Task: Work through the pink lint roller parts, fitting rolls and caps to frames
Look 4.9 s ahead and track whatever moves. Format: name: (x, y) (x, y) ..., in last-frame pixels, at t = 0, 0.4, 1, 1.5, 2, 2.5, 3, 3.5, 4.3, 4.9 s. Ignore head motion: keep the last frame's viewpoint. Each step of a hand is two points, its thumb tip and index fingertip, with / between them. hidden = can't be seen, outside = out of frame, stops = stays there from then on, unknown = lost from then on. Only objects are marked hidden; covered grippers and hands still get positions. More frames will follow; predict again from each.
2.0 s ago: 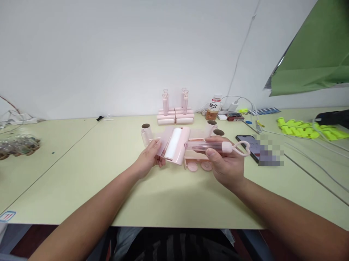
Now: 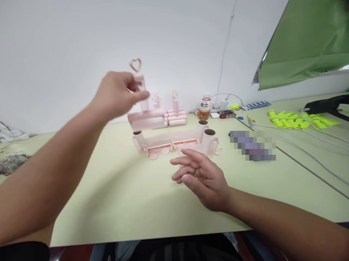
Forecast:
pink lint roller with heart-loop handle: (145, 107) (136, 108) (141, 112) stops
white adhesive roll: (140, 138) (140, 138) (140, 138) (140, 138) (140, 138) (141, 138) (178, 136) (194, 148) (184, 160) (174, 177)
round pink end cap: (165, 151) (165, 151) (165, 151) (165, 151) (165, 151) (165, 151) (165, 151) (167, 157) (170, 167) (157, 154)
translucent roller cover: (148, 124) (137, 117) (143, 120) (143, 119) hidden hidden hidden hidden hidden hidden
left hand: (147, 97)/(140, 94) (134, 102)/(131, 101) (141, 109)/(138, 106) (142, 111)/(135, 110) (146, 137)/(137, 136) (143, 133)/(137, 131) (165, 132)/(161, 129) (182, 170)/(174, 155) (172, 168)/(170, 170) (158, 149)/(161, 148)
right hand: (183, 180)/(182, 151) (181, 180)/(176, 158) (180, 177)/(172, 166) (177, 183)/(170, 177) (172, 189)/(164, 186) (171, 188)/(164, 185) (178, 162)/(171, 151) (190, 150)/(188, 150) (179, 161)/(182, 162) (169, 186)/(174, 180)

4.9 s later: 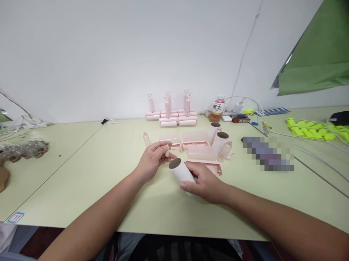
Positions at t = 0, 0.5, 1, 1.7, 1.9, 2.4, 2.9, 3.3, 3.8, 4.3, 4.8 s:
white adhesive roll: (183, 176) (183, 175) (184, 176) (187, 171) (191, 184) (192, 181) (194, 174) (189, 156) (190, 155) (188, 158) (187, 168)
round pink end cap: (167, 152) (175, 158) (176, 161) (180, 156) (185, 167) (189, 160) (194, 153) hidden hidden hidden hidden
round pink end cap: (162, 155) (162, 155) (162, 155) (162, 155) (163, 155) (167, 154) (171, 153) (168, 152) (171, 149) (174, 151) (178, 152)
left hand: (169, 147)/(171, 146) (176, 159)/(167, 159) (177, 165)/(172, 161) (175, 171)/(181, 147) (180, 180)/(192, 164) (165, 167)/(164, 167) (173, 152)/(170, 156) (171, 144)/(168, 151) (172, 149)/(165, 156) (175, 152)/(169, 157) (173, 156)/(175, 144)
right hand: (178, 185)/(182, 179) (178, 182)/(182, 178) (178, 183)/(181, 178) (180, 176)/(181, 171) (180, 177)/(179, 170) (184, 170)/(181, 155) (190, 159)/(187, 153) (197, 149)/(196, 149) (196, 152)/(198, 150) (193, 155)/(192, 154) (183, 169)/(177, 159)

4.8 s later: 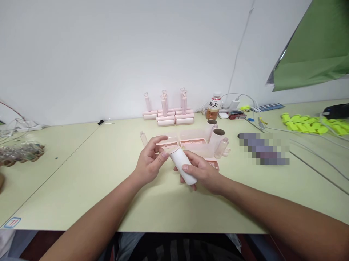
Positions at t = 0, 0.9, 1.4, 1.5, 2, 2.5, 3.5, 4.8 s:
white adhesive roll: (184, 166) (177, 187) (180, 176) (181, 172) (180, 169) (176, 173) (182, 173) (182, 169)
round pink end cap: (175, 150) (164, 180) (172, 160) (175, 156) (177, 152) (173, 156) hidden hidden
pink roller frame: (167, 145) (163, 163) (160, 179) (166, 178) (169, 179) (169, 184) (175, 183) (177, 179)
left hand: (170, 154)/(171, 143) (163, 152)/(157, 150) (165, 162)/(161, 163) (165, 161)/(161, 161) (161, 162)/(165, 161) (164, 165)/(165, 161) (164, 168)/(176, 165) (176, 173)/(179, 162)
right hand: (180, 167)/(175, 157) (178, 204)/(165, 173) (177, 179)/(172, 156) (178, 175)/(175, 153) (177, 172)/(178, 149) (174, 175)/(174, 153) (181, 185)/(175, 158) (185, 179)/(172, 152)

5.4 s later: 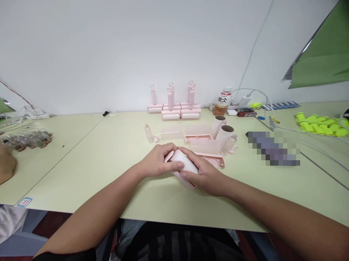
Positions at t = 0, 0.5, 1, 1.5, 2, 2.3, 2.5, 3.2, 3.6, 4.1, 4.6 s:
white adhesive roll: (185, 164) (186, 165) (184, 168) (190, 161) (203, 150) (203, 150) (202, 152) (199, 152) (196, 154) (199, 158) (205, 197)
pink roller frame: (182, 178) (182, 178) (175, 171) (180, 165) (194, 151) (193, 152) (192, 154) (189, 154) (187, 156) (186, 161) (204, 177)
clear pink handle tube: (149, 133) (149, 133) (149, 133) (146, 129) (177, 153) (178, 154) (177, 156) (176, 155) (174, 156) (176, 157) (175, 161)
left hand: (184, 166)/(176, 160) (184, 166)/(174, 160) (168, 142)/(164, 142) (152, 131)/(150, 130) (180, 159)/(181, 154) (179, 161)/(183, 154) (180, 162)/(183, 154) (179, 160)/(182, 153) (179, 160)/(180, 154) (184, 167)/(183, 156) (157, 138)/(159, 132)
right hand: (181, 174)/(176, 147) (181, 174)/(176, 147) (179, 180)/(176, 150) (184, 166)/(181, 147) (196, 148)/(194, 141) (195, 151)/(192, 143) (195, 151)/(191, 143) (193, 152)/(190, 142) (187, 157)/(188, 148) (200, 150)/(179, 156) (188, 167)/(176, 166)

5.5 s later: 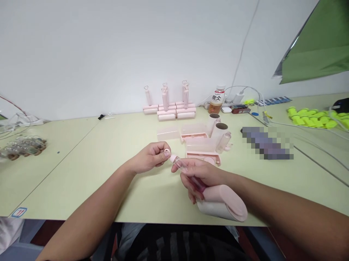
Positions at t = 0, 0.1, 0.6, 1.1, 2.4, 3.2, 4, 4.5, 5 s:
white adhesive roll: (216, 210) (220, 213) (228, 222) (223, 209) (168, 144) (167, 143) (167, 143) (166, 144) (164, 145)
pink roller frame: (221, 196) (224, 198) (233, 207) (220, 193) (176, 146) (175, 145) (174, 145) (173, 146) (170, 147)
clear pink handle tube: (189, 176) (190, 179) (193, 186) (195, 172) (198, 148) (196, 146) (194, 146) (193, 152) (189, 154)
pink heart-loop cap: (171, 156) (172, 158) (173, 165) (179, 149) (226, 151) (224, 150) (221, 151) (222, 159) (214, 162)
translucent roller cover: (168, 135) (168, 135) (168, 135) (168, 135) (159, 143) (159, 142) (159, 142) (159, 143) (162, 145)
left hand: (173, 152)/(166, 158) (174, 156)/(167, 161) (177, 166)/(165, 171) (171, 144)/(169, 148) (162, 136)/(166, 134) (162, 137)/(165, 131) (162, 137)/(167, 133) (162, 138)/(166, 131) (167, 144)/(168, 133)
right hand: (180, 173)/(174, 172) (178, 171)/(175, 175) (178, 176)/(182, 183) (182, 156)/(186, 172) (199, 150)/(198, 145) (199, 147)/(197, 143) (196, 149)/(194, 143) (195, 155)/(192, 149) (188, 160)/(184, 151)

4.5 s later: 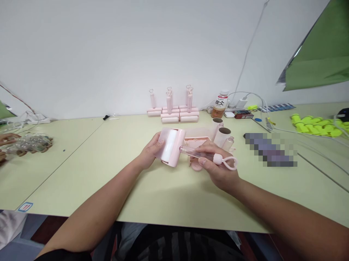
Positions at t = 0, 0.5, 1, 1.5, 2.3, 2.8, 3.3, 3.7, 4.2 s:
pink roller frame: (177, 148) (174, 148) (174, 146) (181, 146) (148, 122) (155, 116) (160, 113) stops
clear pink handle tube: (197, 154) (193, 155) (182, 165) (185, 170) (145, 109) (152, 103) (157, 100) stops
pink heart-loop cap: (225, 162) (218, 164) (194, 187) (193, 189) (143, 98) (150, 94) (156, 92) stops
translucent roller cover: (163, 144) (166, 146) (172, 140) (180, 139) (148, 125) (153, 121) (160, 115) stops
left hand: (166, 139)/(170, 133) (170, 145)/(171, 135) (165, 142)/(166, 132) (179, 158)/(187, 151) (146, 117)/(144, 112) (153, 111)/(152, 105) (184, 108)/(188, 104) (210, 125)/(217, 123) (217, 122)/(224, 120)
right hand: (198, 158)/(195, 151) (191, 162)/(187, 153) (184, 181)/(175, 166) (186, 183)/(177, 164) (186, 186)/(173, 174) (187, 184)/(176, 177) (182, 185)/(172, 182) (182, 180)/(173, 178) (182, 180)/(171, 179)

